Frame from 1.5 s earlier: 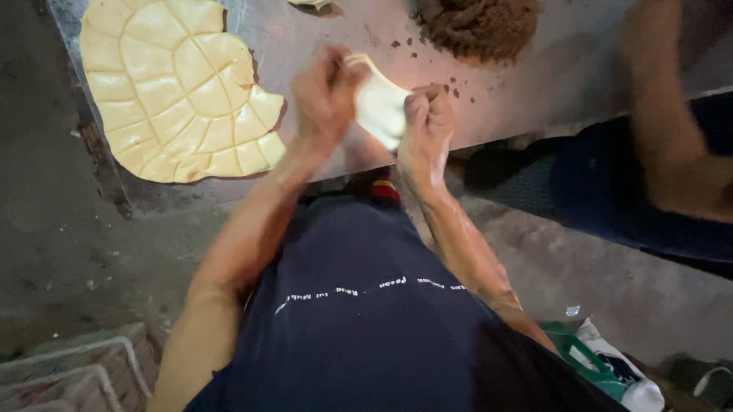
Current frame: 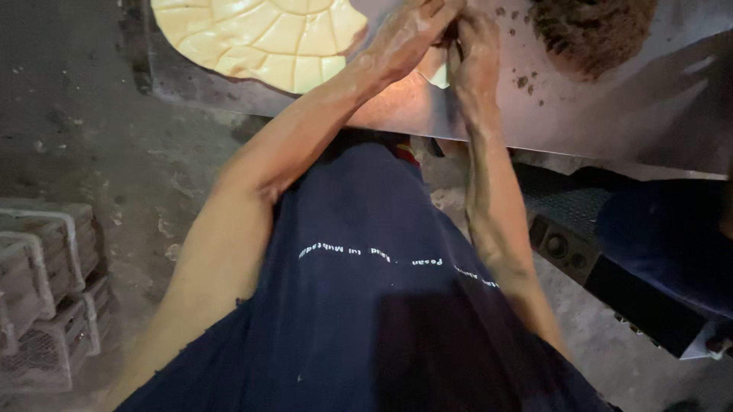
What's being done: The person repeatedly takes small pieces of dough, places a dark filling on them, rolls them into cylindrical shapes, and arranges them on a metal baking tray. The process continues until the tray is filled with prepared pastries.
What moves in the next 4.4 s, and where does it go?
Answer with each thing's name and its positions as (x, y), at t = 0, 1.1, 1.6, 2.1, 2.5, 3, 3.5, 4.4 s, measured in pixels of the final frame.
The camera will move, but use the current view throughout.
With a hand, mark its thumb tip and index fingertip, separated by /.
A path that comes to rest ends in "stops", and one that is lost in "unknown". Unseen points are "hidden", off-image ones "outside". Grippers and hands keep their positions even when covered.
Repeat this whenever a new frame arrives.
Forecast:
small pale dough piece: (436, 66) (442, 73) (429, 83) (428, 85) outside hidden hidden hidden
small pale dough piece: outside outside outside outside outside outside outside (516, 78)
left hand: (448, 32)/outside (416, 130)/(430, 94) (384, 108)/(382, 94) unknown
right hand: (449, 46)/(448, 20) (445, 99)/(440, 79) (424, 43)/(439, 4) (431, 99)/(429, 77) outside outside outside (526, 65)/(503, 65)

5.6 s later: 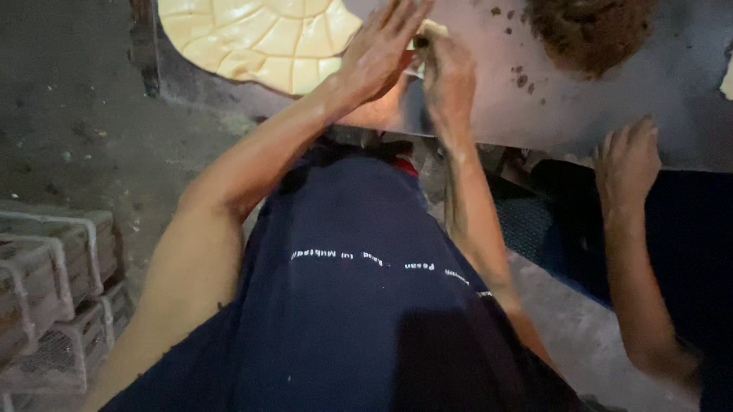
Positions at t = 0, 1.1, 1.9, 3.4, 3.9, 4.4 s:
small pale dough piece: (424, 37) (404, 84) (462, 29) hidden hidden hidden
small pale dough piece: hidden hidden hidden outside outside (488, 31)
left hand: (415, 51)/outside (376, 44)/(376, 37) (397, 69)/(394, 61) outside outside (478, 41)/(477, 32)
right hand: (421, 50)/(417, 38) (422, 55)/(432, 27) (480, 30)/(488, 8) outside outside (499, 40)/(493, 29)

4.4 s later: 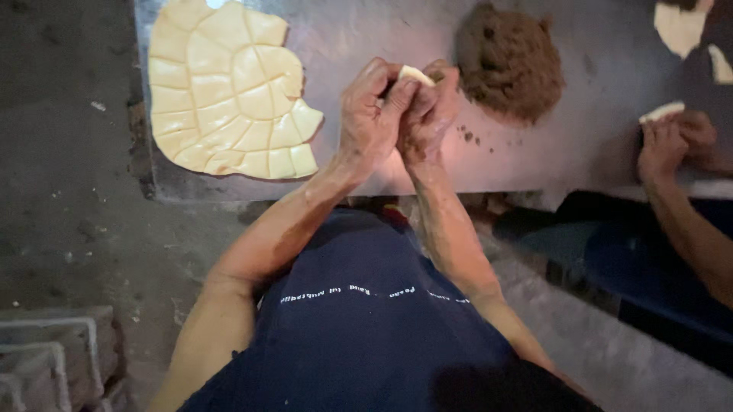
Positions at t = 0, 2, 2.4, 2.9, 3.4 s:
small pale dough piece: (416, 78) (388, 126) (393, 124) (395, 125) (383, 133)
right hand: (425, 83)/(423, 75) (391, 110)/(387, 95) (400, 126)/(396, 111) (404, 147)/(400, 130) (390, 110)/(401, 87)

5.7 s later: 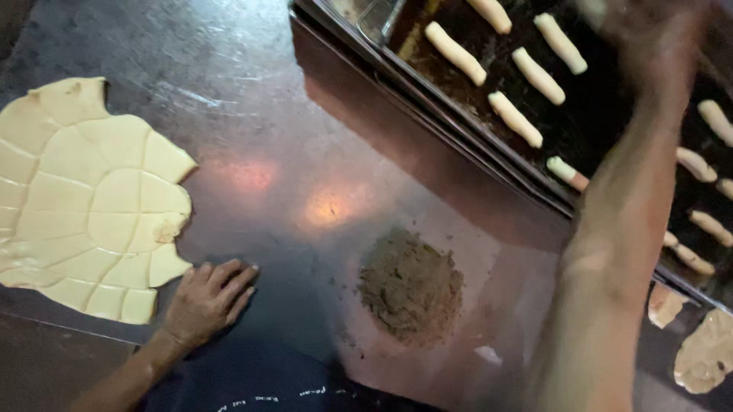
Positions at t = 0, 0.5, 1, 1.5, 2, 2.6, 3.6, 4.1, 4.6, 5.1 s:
small pale dough piece: hidden hidden (193, 119) (323, 199) (282, 270) hidden (254, 272) (263, 281) (270, 286) (274, 287)
left hand: (251, 290)/(254, 266) (264, 289)/(262, 271) (156, 159)/(158, 132) (241, 186)/(234, 149) (267, 283)/(273, 277) (277, 298)/(286, 297) (223, 337)/(254, 293) (237, 303)/(248, 268) (280, 282)/(296, 256) (259, 311)/(275, 284)
right hand: (644, 11)/outside (555, 111)/(554, 102) (199, 137)/(208, 123) (323, 208)/(345, 189) (288, 300)/(300, 276) outside (413, 335)/(423, 327) (346, 340)/(348, 316) (290, 273)/(296, 256) (284, 290)/(290, 276)

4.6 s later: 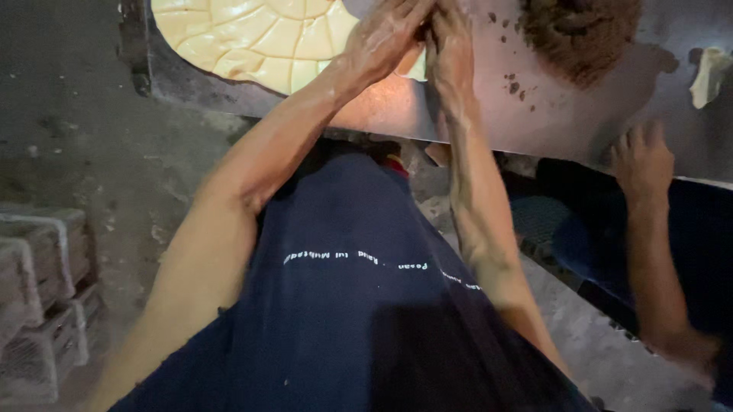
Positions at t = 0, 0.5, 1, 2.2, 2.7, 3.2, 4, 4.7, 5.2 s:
small pale dough piece: (415, 59) (416, 67) (416, 73) (401, 77) outside hidden hidden hidden hidden
small pale dough piece: hidden hidden hidden hidden hidden hidden hidden (535, 75) outside
left hand: (426, 46)/(439, 2) (406, 101)/(417, 60) (399, 124)/(404, 93) unknown
right hand: (430, 38)/(433, 13) (426, 68)/(429, 48) (423, 97)/(417, 77) (431, 68)/(441, 34) outside outside (522, 6)/outside (525, 58)/outside outside

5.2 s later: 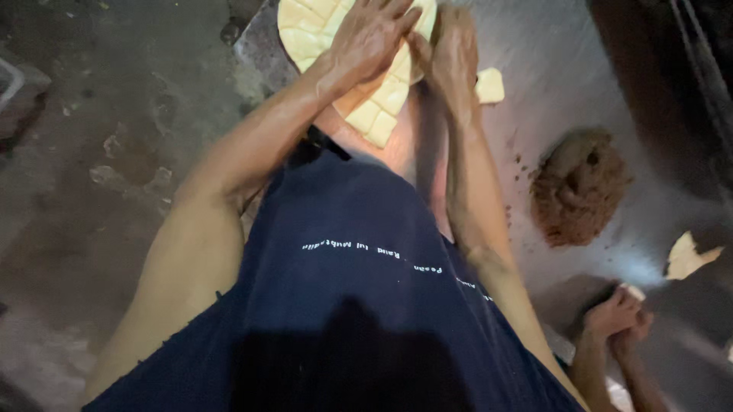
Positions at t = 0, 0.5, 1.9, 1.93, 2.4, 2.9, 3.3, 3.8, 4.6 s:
small pale dough piece: (431, 16) (517, 151) (481, 91) (485, 92) (494, 128) (443, 173) (432, 144) (431, 146) (430, 152)
right hand: (418, 31)/(436, 15) (473, 149)/(478, 116) (491, 93)/(486, 83) (498, 97)/(490, 89) (507, 144)/(491, 140) (425, 171)/(439, 158) (569, 179)/(573, 144) (562, 202)/(577, 196) (425, 168)/(435, 159)

